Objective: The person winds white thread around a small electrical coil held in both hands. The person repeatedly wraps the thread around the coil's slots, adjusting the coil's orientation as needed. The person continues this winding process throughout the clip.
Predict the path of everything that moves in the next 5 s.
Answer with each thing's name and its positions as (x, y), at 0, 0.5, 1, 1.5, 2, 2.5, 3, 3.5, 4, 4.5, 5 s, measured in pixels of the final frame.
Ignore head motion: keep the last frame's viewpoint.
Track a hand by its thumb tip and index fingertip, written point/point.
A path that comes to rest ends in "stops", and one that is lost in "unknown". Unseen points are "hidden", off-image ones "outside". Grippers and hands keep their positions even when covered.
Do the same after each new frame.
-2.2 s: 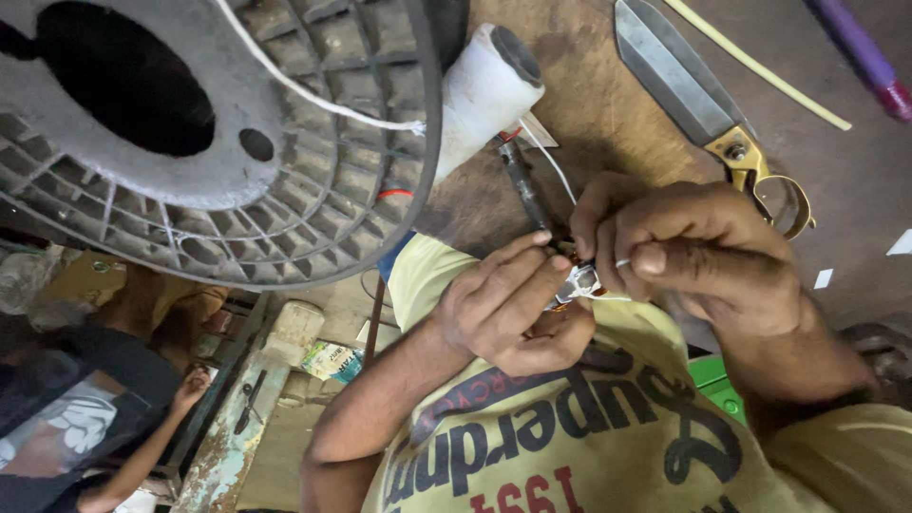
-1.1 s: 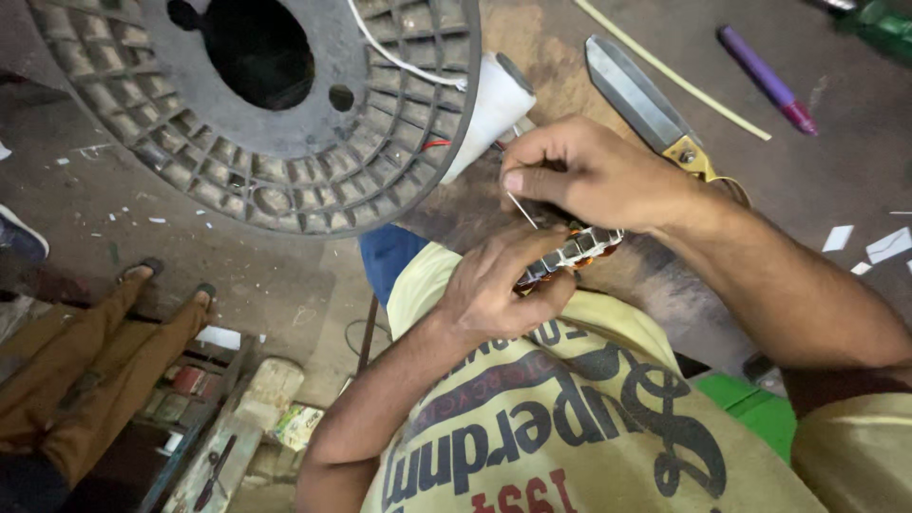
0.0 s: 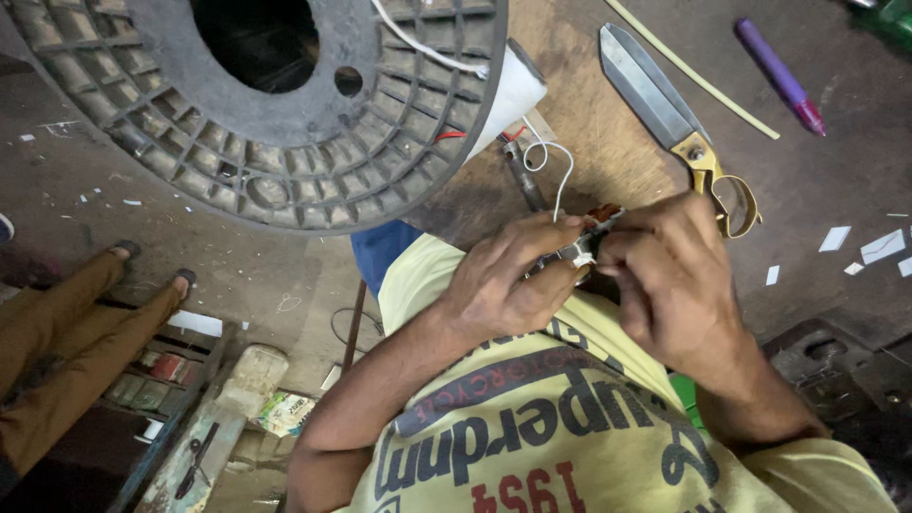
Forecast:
small motor stator with copper coils and shaft: (577, 247) (591, 239) (593, 248) (579, 259) (565, 255) (567, 258) (565, 260) (567, 258) (565, 265) (572, 306) (571, 303)
white thread: (563, 182) (560, 180) (566, 186) (553, 160) (546, 158) (551, 156) (551, 154) (548, 154) (554, 157) (607, 188) (592, 200)
left hand: (573, 266)/(568, 261) (577, 263)/(570, 250) (573, 271)/(571, 251) (572, 272)/(563, 243) (574, 267)/(549, 210) (579, 276)/(553, 233) (576, 278)/(553, 234) (578, 281)/(549, 225) (587, 290)/(564, 249) (581, 335)/(565, 288) (585, 343)/(570, 293)
right hand: (605, 260)/(609, 254) (631, 274)/(621, 253) (678, 239)/(667, 236) (582, 215)/(548, 192) (572, 221)/(568, 206) (565, 233)/(576, 215) (563, 235)/(580, 217) (563, 239)/(570, 218) (563, 244)/(569, 221) (583, 281)/(593, 275) (592, 267)/(595, 268)

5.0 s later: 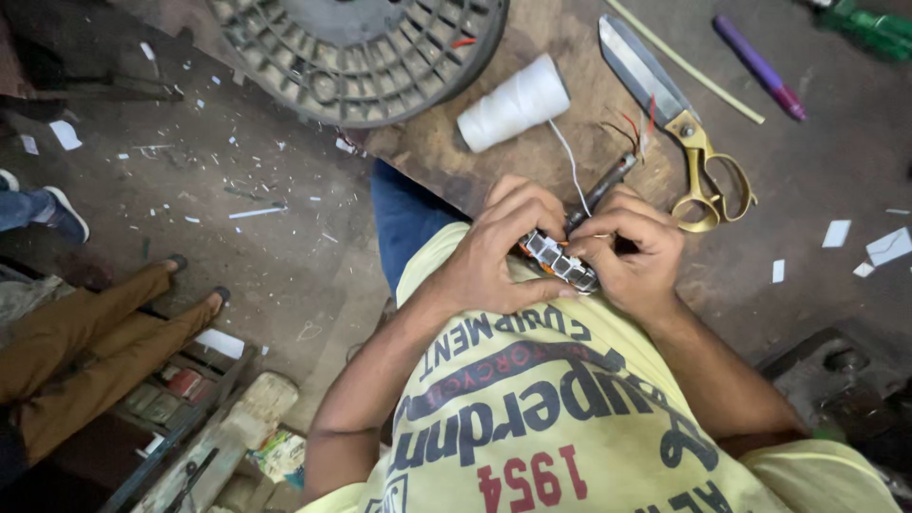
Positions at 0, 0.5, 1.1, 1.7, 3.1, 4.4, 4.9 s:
small motor stator with copper coils and shaft: (557, 261) (551, 209) (537, 206) (538, 215) (540, 231) (544, 236) (538, 241)
white thread: (574, 171) (557, 141) (575, 163) (576, 172) (575, 180) (578, 187) (569, 183)
left hand: (570, 294)/(553, 240) (566, 253)/(536, 175) (532, 228)/(542, 178) (546, 231)/(538, 194) (542, 245)/(544, 212) (546, 252)/(547, 216) (550, 252)/(545, 223)
right hand: (578, 235)/(579, 233) (581, 203)/(587, 207) (568, 217)/(576, 212) (569, 224)/(580, 228) (570, 232)/(577, 225) (579, 249)/(596, 242) (567, 243)/(574, 232)

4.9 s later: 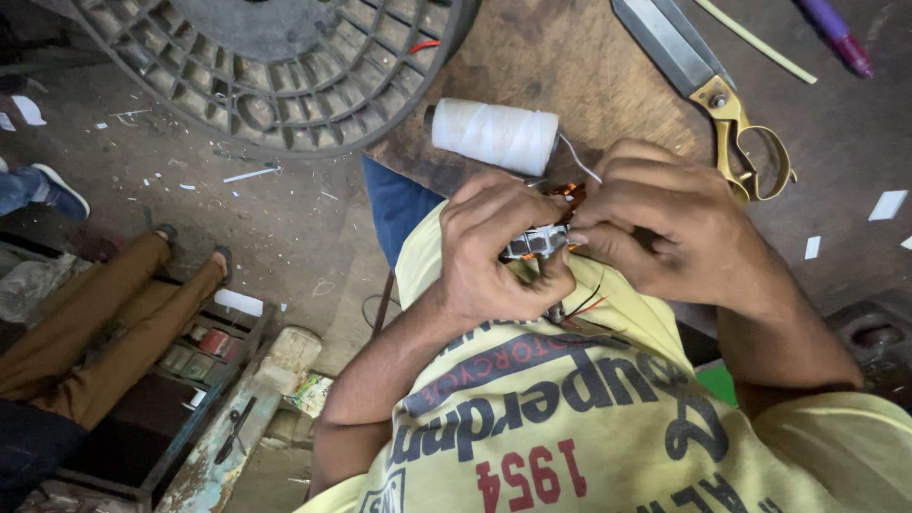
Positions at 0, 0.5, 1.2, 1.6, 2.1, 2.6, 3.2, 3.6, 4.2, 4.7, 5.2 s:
small motor stator with copper coils and shaft: (543, 237) (554, 239) (551, 247) (550, 250) (554, 246) (564, 244) (570, 236) (569, 236) (567, 241) (571, 230) (563, 231)
white thread: (581, 162) (576, 159) (577, 163) (569, 165) (571, 165) (575, 159) (585, 159) (585, 157) (589, 157) (595, 185) (588, 178)
left hand: (557, 249)/(550, 218) (557, 253)/(551, 232) (577, 262)/(557, 231) (577, 262)/(551, 233) (583, 261)/(549, 235) (586, 259)/(565, 243) (586, 257)/(576, 234) (586, 258)/(574, 239) (578, 263)/(568, 235) (576, 261)/(559, 229) (580, 275)/(561, 230)
right hand: (578, 236)/(587, 224) (581, 214)/(586, 214) (574, 230)/(578, 215) (565, 224)/(580, 206) (562, 212)/(580, 202) (567, 214)/(589, 209) (581, 208)/(611, 203) (585, 216)/(601, 207) (586, 225)/(583, 206) (625, 270)/(596, 246) (605, 278)/(580, 258)

